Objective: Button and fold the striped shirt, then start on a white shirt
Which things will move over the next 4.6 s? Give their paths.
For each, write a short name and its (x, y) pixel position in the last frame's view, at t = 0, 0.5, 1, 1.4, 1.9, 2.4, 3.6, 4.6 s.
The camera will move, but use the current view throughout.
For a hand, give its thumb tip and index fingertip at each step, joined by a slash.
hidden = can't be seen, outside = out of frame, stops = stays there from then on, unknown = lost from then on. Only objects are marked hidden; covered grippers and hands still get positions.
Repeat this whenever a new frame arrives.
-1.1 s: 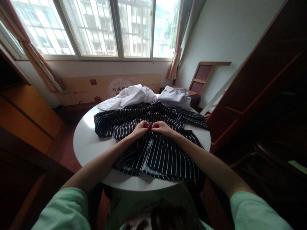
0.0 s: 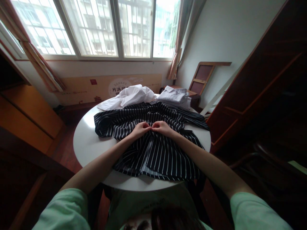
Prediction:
black striped shirt: (153, 138) (154, 138) (153, 138) (154, 138) (154, 138) (154, 138) (153, 130) (154, 137)
left hand: (152, 128)/(149, 129) (151, 128)/(150, 129) (150, 129)/(149, 130) (150, 129)/(149, 128) (149, 130)/(148, 129) (148, 130)/(149, 130) (142, 148)/(143, 146) (151, 129)/(149, 130)
right hand: (152, 129)/(152, 130) (153, 130)/(152, 130) (152, 130)/(151, 130) (153, 129)/(152, 129) (152, 129)/(152, 130) (152, 130)/(152, 131) (158, 148)/(154, 148) (153, 128)/(153, 125)

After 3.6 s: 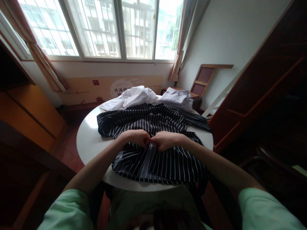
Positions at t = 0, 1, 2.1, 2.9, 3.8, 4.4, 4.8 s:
black striped shirt: (155, 131) (157, 138) stops
left hand: (145, 149)/(146, 147) (154, 130)/(151, 131) stops
right hand: (160, 149)/(157, 148) (156, 129)/(155, 126) (156, 128)/(155, 126) (153, 130)/(156, 130) (156, 127)/(156, 125) (159, 130)/(156, 128) (157, 129)/(155, 129)

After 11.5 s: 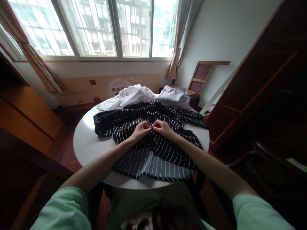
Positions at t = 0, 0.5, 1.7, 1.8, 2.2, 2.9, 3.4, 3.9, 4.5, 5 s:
left hand: (151, 129)/(149, 129) (153, 129)/(151, 127) (151, 127)/(150, 127) (151, 127)/(150, 126) (152, 125)/(150, 124) (152, 126)/(150, 124) (150, 128)/(152, 123) (148, 128)/(152, 129) stops

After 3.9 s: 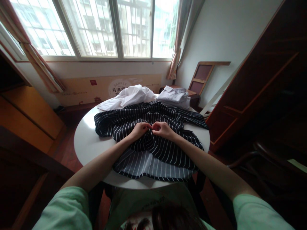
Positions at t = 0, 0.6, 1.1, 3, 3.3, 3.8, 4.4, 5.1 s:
black striped shirt: (154, 138) (154, 139) (154, 139) (152, 142) (153, 140) (162, 154) (159, 152) (159, 153)
left hand: (149, 128)/(153, 129) (149, 127)/(153, 129) (148, 126)/(151, 128) (111, 115)/(108, 119) (127, 112)/(126, 116) (162, 143)/(162, 146) (140, 123)/(141, 122) (147, 122)/(150, 118)
right hand: (153, 131)/(152, 130) (153, 131)/(152, 131) (152, 131)/(152, 131) (154, 135)/(152, 134) (155, 122)/(153, 123) (153, 130)/(153, 126) (153, 126)/(156, 129) (157, 123)/(154, 121)

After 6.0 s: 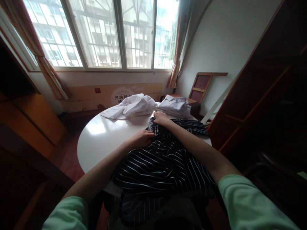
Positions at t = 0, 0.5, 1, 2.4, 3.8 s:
left hand: (149, 140)/(152, 142) (136, 125)/(138, 125) (137, 128)/(140, 128) (135, 123)/(137, 122) (136, 118)/(131, 121)
right hand: (153, 121)/(154, 117) (166, 111)/(164, 109) (159, 120)/(162, 125) (164, 106)/(163, 108) (163, 107)/(162, 107)

